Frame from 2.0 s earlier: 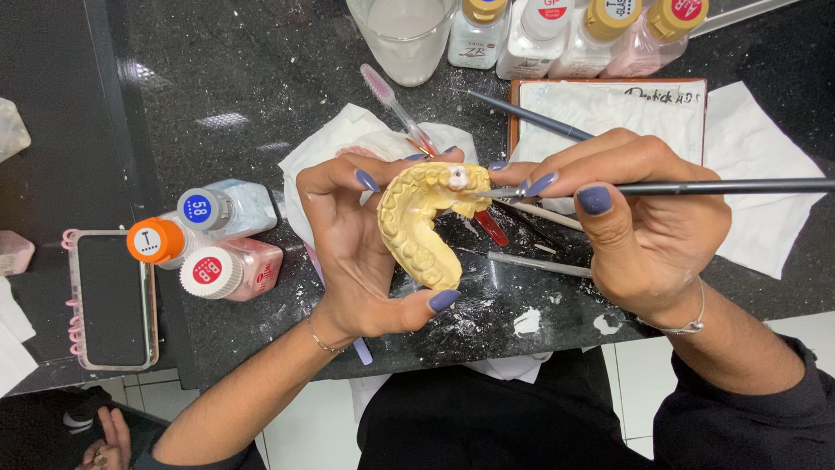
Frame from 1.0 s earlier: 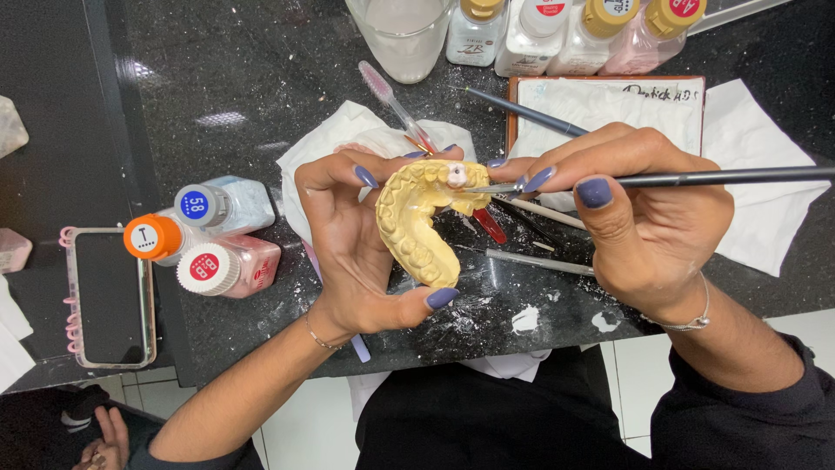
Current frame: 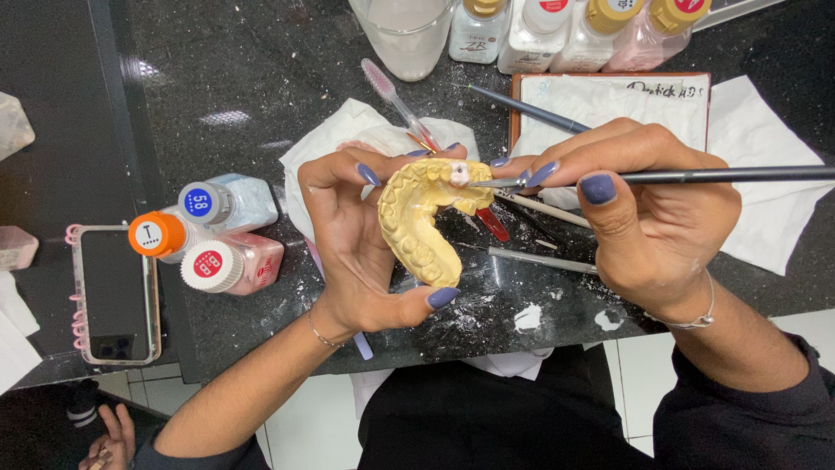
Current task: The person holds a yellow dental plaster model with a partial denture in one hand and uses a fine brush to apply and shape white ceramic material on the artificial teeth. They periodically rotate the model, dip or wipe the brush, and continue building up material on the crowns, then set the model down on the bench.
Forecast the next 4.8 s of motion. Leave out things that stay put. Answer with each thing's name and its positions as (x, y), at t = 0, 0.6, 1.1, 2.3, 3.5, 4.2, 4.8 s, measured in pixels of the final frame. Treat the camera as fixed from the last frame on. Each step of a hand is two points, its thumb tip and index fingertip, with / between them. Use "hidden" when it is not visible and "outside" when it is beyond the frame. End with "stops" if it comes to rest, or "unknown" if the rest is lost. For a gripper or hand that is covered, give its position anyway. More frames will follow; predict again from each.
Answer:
black-handled fine brush: (681, 176) (685, 176) (686, 177) (691, 176) (659, 273) (662, 245) (666, 240)
left hand: (441, 285)/(368, 181) (458, 285)/(374, 195) (467, 290)/(379, 212) (461, 292)/(376, 209) (427, 277)/(364, 162) (427, 279)/(362, 167) (433, 283)/(366, 177)
right hand: (589, 183)/(558, 172) (605, 186)/(571, 168) (609, 196)/(571, 170) (624, 193)/(589, 170) (546, 234)/(538, 214) (561, 217)/(548, 195) (576, 213)/(551, 199)

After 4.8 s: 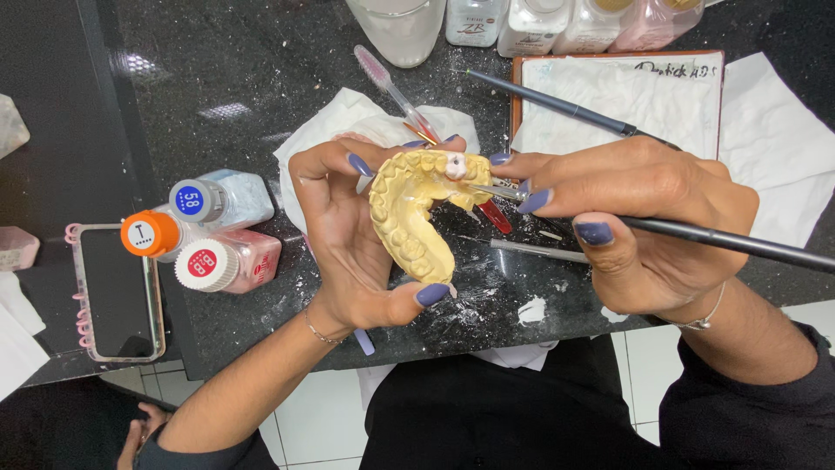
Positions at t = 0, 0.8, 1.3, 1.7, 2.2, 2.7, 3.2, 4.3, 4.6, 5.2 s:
black-handled fine brush: (676, 230) (675, 230) (675, 229) (674, 238) (664, 278) (671, 243) (690, 232) (679, 280) (675, 273) (676, 241)
left hand: (434, 277)/(363, 170) (435, 285)/(364, 178) (436, 285)/(366, 180) (436, 286)/(364, 177) (437, 286)/(366, 176) (415, 276)/(357, 148) (420, 290)/(364, 172) (415, 296)/(362, 160) (423, 291)/(365, 159) (436, 297)/(374, 177)
right hand: (580, 203)/(555, 189) (570, 203)/(552, 195) (571, 197)/(554, 192) (579, 215)/(555, 190) (540, 239)/(538, 210) (571, 224)/(551, 200) (617, 225)/(592, 192) (585, 263)/(565, 223) (568, 262)/(565, 222) (581, 229)/(564, 199)

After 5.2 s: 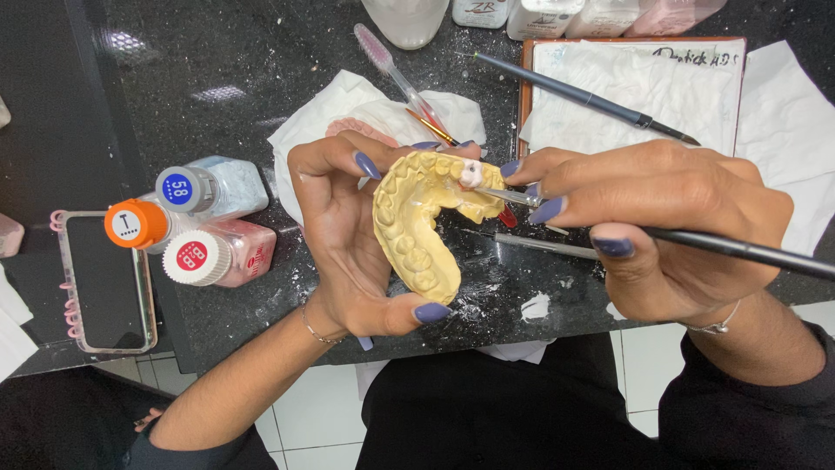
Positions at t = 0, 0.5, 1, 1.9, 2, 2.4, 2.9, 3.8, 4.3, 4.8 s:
yellow dental plaster model: (417, 214) (424, 219) (423, 217) (408, 178) (410, 177) (415, 182) (420, 184) (417, 181) (375, 133) (383, 134)
black-handled fine brush: (694, 240) (704, 209) (707, 203) (662, 294) (649, 303) (641, 312) (639, 316) (683, 316) (645, 271) (671, 317)
left hand: (437, 293)/(374, 166) (443, 294)/(376, 170) (439, 293)/(376, 174) (424, 256)/(357, 137) (426, 254)/(360, 138) (427, 254)/(360, 144) (440, 261)/(363, 149) (442, 254)/(362, 143) (292, 167)/(357, 67) (317, 191)/(356, 74)
right hand: (594, 225)/(575, 193) (636, 198)/(586, 184) (639, 196)/(589, 183) (549, 249)/(544, 211) (535, 247)/(530, 214) (528, 260)/(516, 216) (530, 256)/(520, 216) (572, 266)/(568, 235) (579, 232)/(579, 202) (581, 293)/(581, 246)

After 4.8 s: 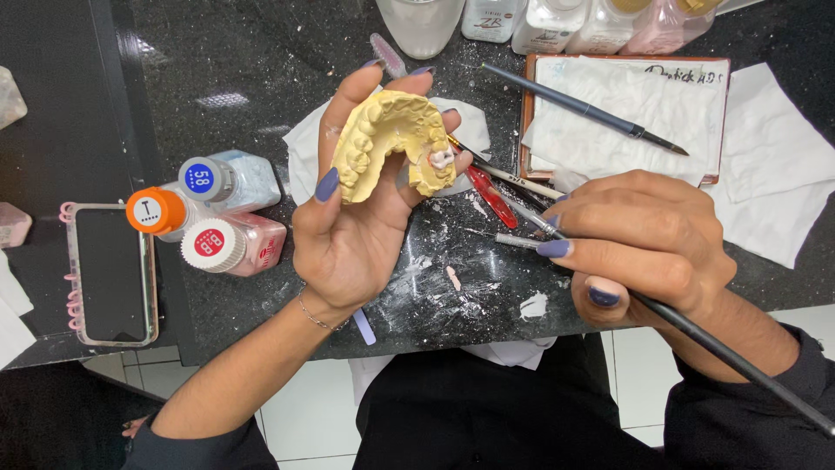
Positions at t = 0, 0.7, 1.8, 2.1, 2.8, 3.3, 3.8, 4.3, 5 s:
yellow dental plaster model: (394, 134) (426, 174) (417, 157) (417, 164) (437, 200) (458, 235) (459, 240) (434, 176) (430, 132)
black-handled fine brush: (663, 311) (660, 270) (701, 235) (668, 228) (670, 328) (658, 390) (659, 388) (731, 314) (556, 163)
left hand: (331, 185)/(370, 80) (348, 154)/(423, 119) (349, 167)/(413, 98) (355, 175)/(417, 105) (372, 152)/(443, 140) (404, 174)/(480, 177) (405, 176)/(484, 175) (370, 159)/(442, 125) (397, 156)/(388, 67)
right hand: (579, 288)/(579, 244) (579, 268)/(562, 238) (645, 228)/(611, 206) (596, 206)/(601, 174) (592, 343)/(554, 302) (604, 417)/(550, 348) (604, 421)/(553, 349) (731, 356)/(663, 285) (477, 176)/(525, 108)

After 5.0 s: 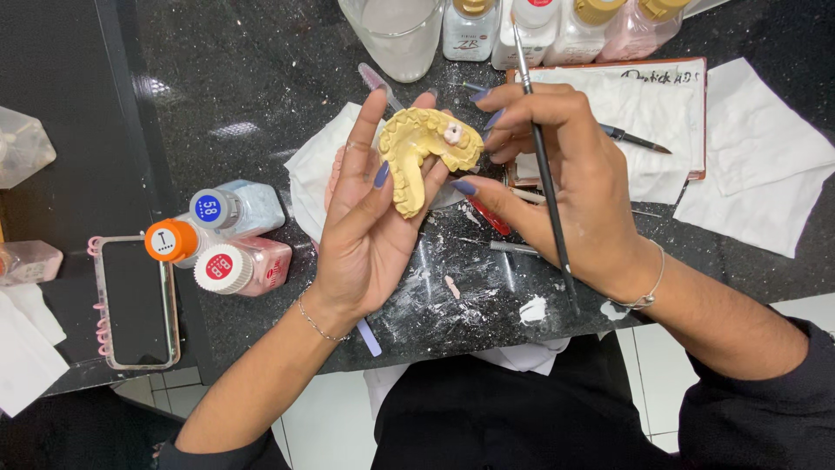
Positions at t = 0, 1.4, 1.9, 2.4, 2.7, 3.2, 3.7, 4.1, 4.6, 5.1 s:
yellow dental plaster model: (423, 149) (431, 163) (430, 164) (415, 158) (405, 162) (442, 185) (457, 170) (447, 194) (467, 194) (482, 169)
black-handled fine brush: (544, 170) (558, 189) (546, 196) (562, 192) (565, 190) (553, 194) (560, 190) (543, 208) (569, 207) (592, 202)
left hand: (392, 174)/(380, 92) (393, 190)/(438, 128) (405, 197)/(444, 156) (395, 199)/(433, 147) (379, 206)/(422, 144) (420, 238)/(450, 158) (425, 252)/(324, 217) (454, 310)/(455, 280) (437, 293)/(433, 256) (406, 245)/(394, 245)
right hand: (470, 187)/(509, 120) (480, 186)/(520, 147) (471, 192)/(527, 164) (480, 191)/(548, 160) (482, 188)/(551, 160) (481, 209)/(537, 172) (487, 192)/(546, 160) (474, 211)/(529, 179) (490, 207)/(556, 174) (513, 188)/(587, 157)

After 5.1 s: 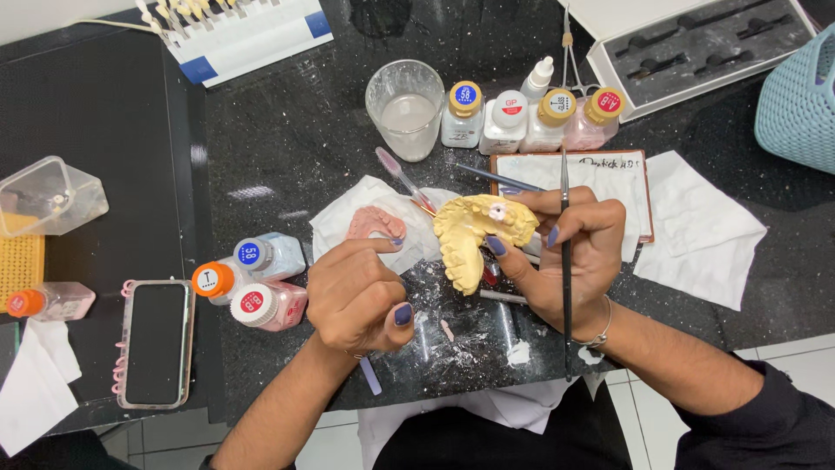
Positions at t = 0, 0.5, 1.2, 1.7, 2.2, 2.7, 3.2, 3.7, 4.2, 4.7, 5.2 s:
yellow dental plaster model: (474, 231) (466, 237) (482, 226) (477, 229) (473, 233) (482, 219) (484, 219) (469, 208) (461, 210) (436, 190) (431, 191)
black-handled fine brush: (566, 261) (561, 263) (578, 255) (570, 260) (567, 261) (575, 257) (579, 255) (562, 244) (547, 235) (582, 214) (520, 227)
left hand: (409, 291)/(397, 293) (439, 315)/(425, 294) (458, 314)/(418, 403) (438, 372)/(395, 458) (412, 373)/(373, 434) (422, 322)/(389, 360) (466, 270)/(404, 166) (459, 249)/(441, 172) (473, 260)/(447, 167) (467, 251)/(424, 167) (453, 254)/(425, 149)
right hand: (501, 248)/(560, 224) (494, 259)/(552, 233) (511, 245)/(573, 222) (505, 252)/(565, 228) (503, 257)/(561, 229) (509, 244)/(572, 221) (514, 245)/(579, 221) (495, 235)/(553, 212) (489, 232)/(536, 207) (512, 207)/(566, 182) (498, 200)/(502, 175)

